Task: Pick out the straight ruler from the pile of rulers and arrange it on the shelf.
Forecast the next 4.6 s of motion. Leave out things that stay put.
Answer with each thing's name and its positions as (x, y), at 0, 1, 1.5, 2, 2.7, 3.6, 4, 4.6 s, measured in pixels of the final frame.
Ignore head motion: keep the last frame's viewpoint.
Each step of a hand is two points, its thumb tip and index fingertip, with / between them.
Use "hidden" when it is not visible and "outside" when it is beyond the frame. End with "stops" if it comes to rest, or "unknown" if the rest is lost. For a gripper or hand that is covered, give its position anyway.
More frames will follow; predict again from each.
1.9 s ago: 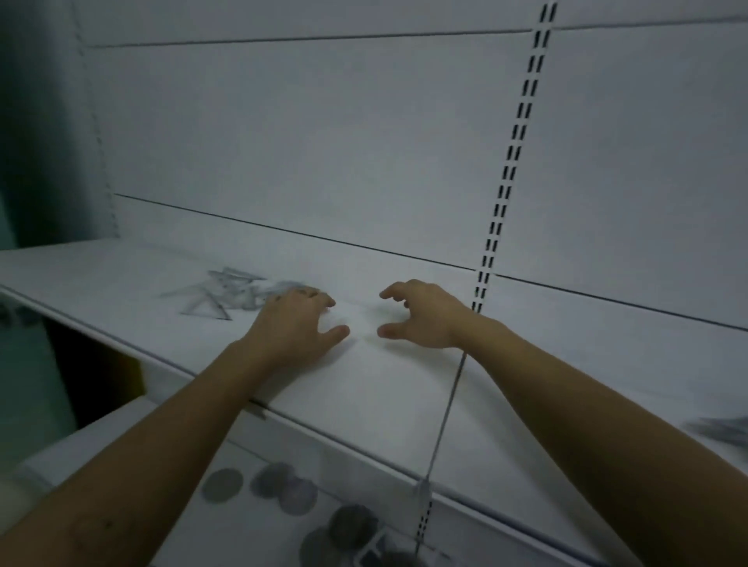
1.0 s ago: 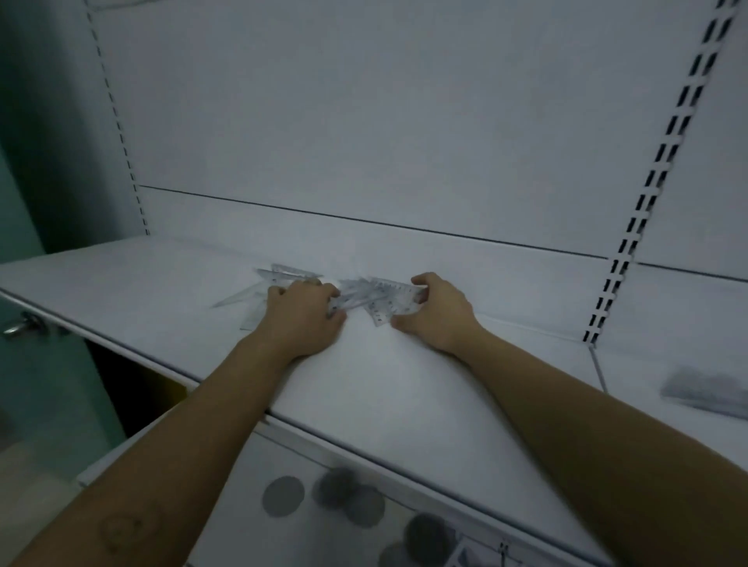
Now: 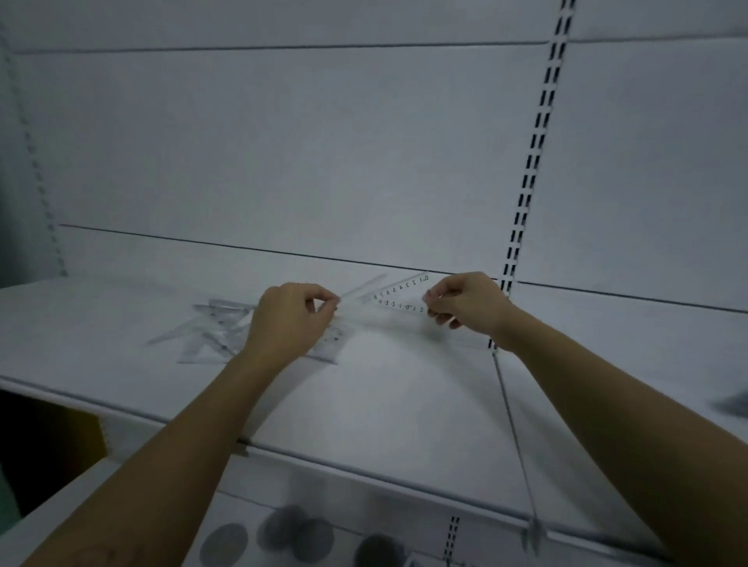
clear 45-degree triangle ruler: (360, 290) (718, 325) outside (724, 362) (594, 375) hidden hidden hidden
clear long triangle ruler: (407, 295) outside outside outside hidden hidden hidden hidden
left hand: (334, 297)/(333, 300) (701, 331)/(703, 335) outside (724, 382)/(715, 331) (596, 383)/(567, 349) (360, 345)/(341, 316) (274, 345)/(241, 314) (267, 352)/(232, 297)
right hand: (427, 299)/(428, 306) outside outside outside (616, 370)/(619, 369) (388, 345)/(389, 321) (307, 334)/(335, 320) (318, 342)/(340, 319)

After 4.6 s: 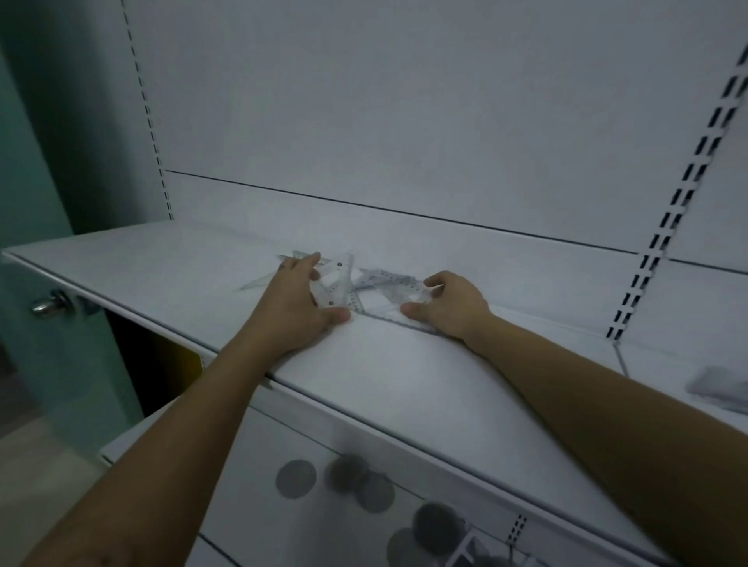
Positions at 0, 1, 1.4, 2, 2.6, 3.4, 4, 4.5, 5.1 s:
clear 45-degree triangle ruler: (334, 282) (453, 288) (699, 327) outside hidden hidden hidden hidden hidden
clear long triangle ruler: (403, 292) (548, 288) outside outside outside outside hidden hidden hidden
clear 45-degree triangle ruler: hidden hidden hidden hidden hidden hidden hidden (402, 301) (420, 305)
left hand: (350, 311)/(317, 250) (435, 291)/(438, 273) (673, 313)/(679, 301) outside outside outside (483, 325)/(461, 285) (359, 303)/(347, 283) (361, 308)/(351, 290)
right hand: (402, 306)/(426, 284) (583, 280)/(571, 292) outside outside outside outside (517, 323)/(521, 293) (396, 314)/(417, 292) (425, 311)/(431, 286)

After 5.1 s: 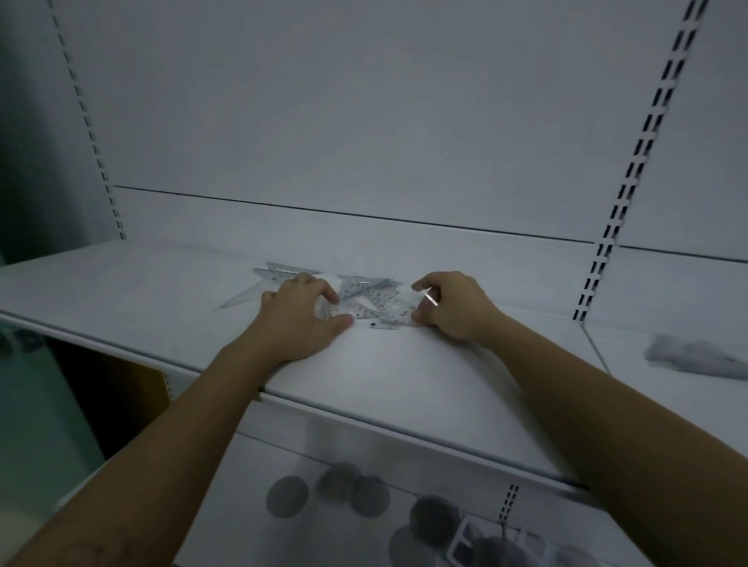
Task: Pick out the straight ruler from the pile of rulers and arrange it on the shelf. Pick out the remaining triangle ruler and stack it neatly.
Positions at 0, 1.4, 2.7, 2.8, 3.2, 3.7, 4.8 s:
clear 45-degree triangle ruler: (339, 304) (522, 287) (708, 355) (707, 355) (703, 349) hidden hidden
clear 45-degree triangle ruler: (407, 306) (593, 314) (732, 360) (732, 360) (716, 352) hidden hidden
clear 45-degree triangle ruler: (288, 321) (288, 321) (288, 321) (288, 321) (288, 321) (288, 321) (313, 331)
left hand: (352, 314)/(339, 298) (527, 259)/(524, 264) (735, 349)/(668, 326) (723, 374)/(664, 338) (731, 370)/(675, 330) (527, 326)/(502, 293) (311, 329)/(309, 312)
right hand: (412, 311)/(415, 287) (628, 307)/(622, 305) outside outside outside/(720, 332) (544, 311)/(536, 281) (379, 305)/(380, 273)

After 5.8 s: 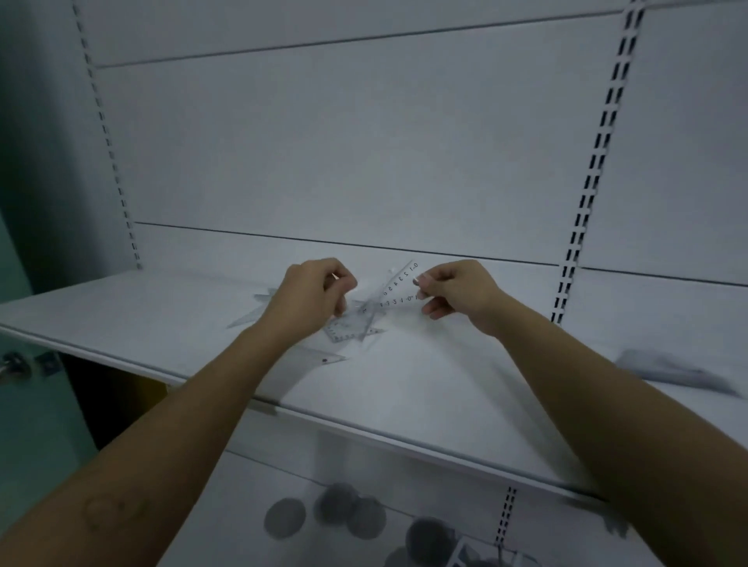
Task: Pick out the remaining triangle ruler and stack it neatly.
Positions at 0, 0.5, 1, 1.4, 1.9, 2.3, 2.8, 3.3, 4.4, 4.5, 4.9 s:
clear 45-degree triangle ruler: (352, 318) (604, 329) (691, 363) hidden hidden hidden hidden hidden hidden hidden hidden
clear long triangle ruler: (397, 291) (656, 295) outside outside outside hidden hidden hidden hidden hidden hidden
clear 45-degree triangle ruler: (310, 360) (310, 360) (310, 360) (310, 360) (310, 360) (310, 360) (310, 360) (304, 353) (378, 308) (423, 319) (607, 329)
clear numbered triangle ruler: (348, 330) (348, 330) (348, 330) (348, 330) (348, 330) (348, 330) (348, 330) (334, 334) (445, 342) (495, 331) (699, 335)
left hand: (350, 279)/(351, 289) (570, 292)/(588, 305) (667, 328)/(659, 326) outside outside (608, 352)/(578, 316) (342, 361)/(339, 336) (310, 344)/(297, 350) (384, 308)/(382, 290) (414, 312)/(415, 309) (572, 320)/(589, 319)
right hand: (419, 284)/(418, 288) (706, 289)/(699, 290) outside outside outside (623, 335)/(611, 301) (374, 334)/(374, 315) (339, 341)/(347, 340) (449, 327)/(459, 333) (504, 317)/(508, 327) (727, 326)/(715, 318)

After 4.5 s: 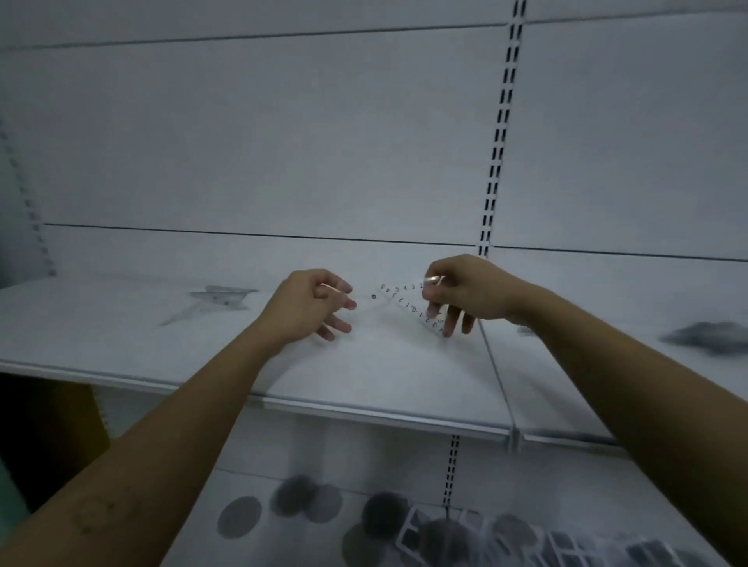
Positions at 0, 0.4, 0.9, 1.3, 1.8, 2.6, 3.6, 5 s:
clear 45-degree triangle ruler: (354, 297) (512, 294) (576, 319) hidden hidden hidden hidden hidden
clear numbered triangle ruler: (417, 303) (578, 293) (653, 299) (556, 316) (555, 322) hidden hidden hidden
clear 45-degree triangle ruler: hidden hidden hidden hidden (229, 300) (229, 300) (249, 290) (553, 309)
clear 45-degree triangle ruler: hidden hidden hidden hidden (290, 305) (290, 305) (306, 302) (565, 321)
left hand: (347, 292)/(348, 290) (484, 290)/(497, 288) (553, 313)/(552, 310) (528, 284)/(523, 287) (487, 282)/(473, 271) (227, 301)/(219, 289) (237, 297)/(232, 296) (556, 288)/(547, 285)
right hand: (424, 290)/(429, 299) (596, 284)/(588, 278) (665, 285)/(659, 285) (554, 302)/(560, 300) (529, 280)/(523, 276) (290, 303)/(285, 293) (314, 291)/(307, 294) (593, 292)/(595, 299)

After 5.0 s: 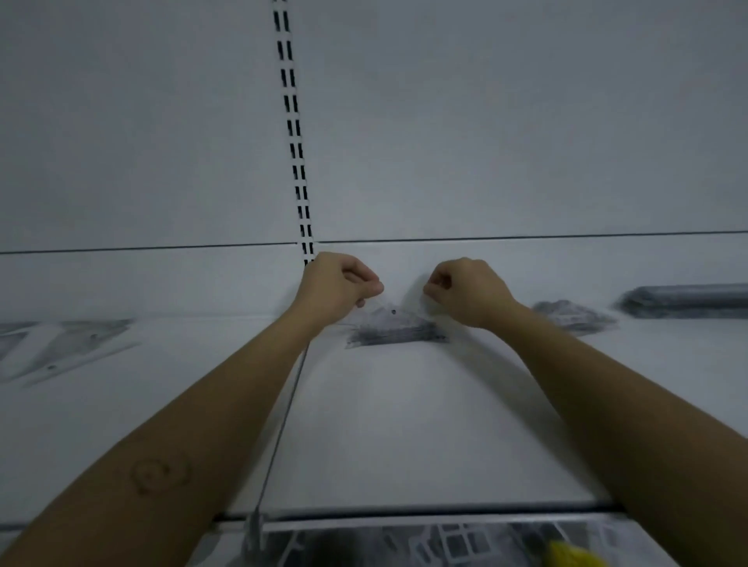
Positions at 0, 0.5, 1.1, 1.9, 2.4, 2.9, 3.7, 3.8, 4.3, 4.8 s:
clear 45-degree triangle ruler: (376, 313) (390, 323) hidden hidden hidden hidden hidden hidden hidden hidden
clear long triangle ruler: hidden hidden hidden outside (84, 327) (289, 320) (560, 311) (572, 314) hidden hidden
clear long triangle ruler: hidden hidden hidden (90, 350) (223, 307) (402, 310) (590, 307) (593, 309) hidden hidden
left hand: (382, 287)/(373, 285) (366, 286)/(357, 285) (56, 353)/(48, 334) outside (74, 310)/(83, 304) (298, 299)/(297, 293) (567, 300)/(560, 299) (571, 306)/(560, 303) (459, 283)/(439, 267) (201, 312)/(192, 291)
right hand: (427, 285)/(432, 292) (405, 293)/(404, 288) (92, 348)/(115, 318) (81, 358)/(103, 332) (216, 295)/(224, 293) (393, 299)/(403, 294) (608, 283)/(603, 284) (600, 284)/(597, 284) (494, 284)/(496, 250) (204, 309)/(218, 267)

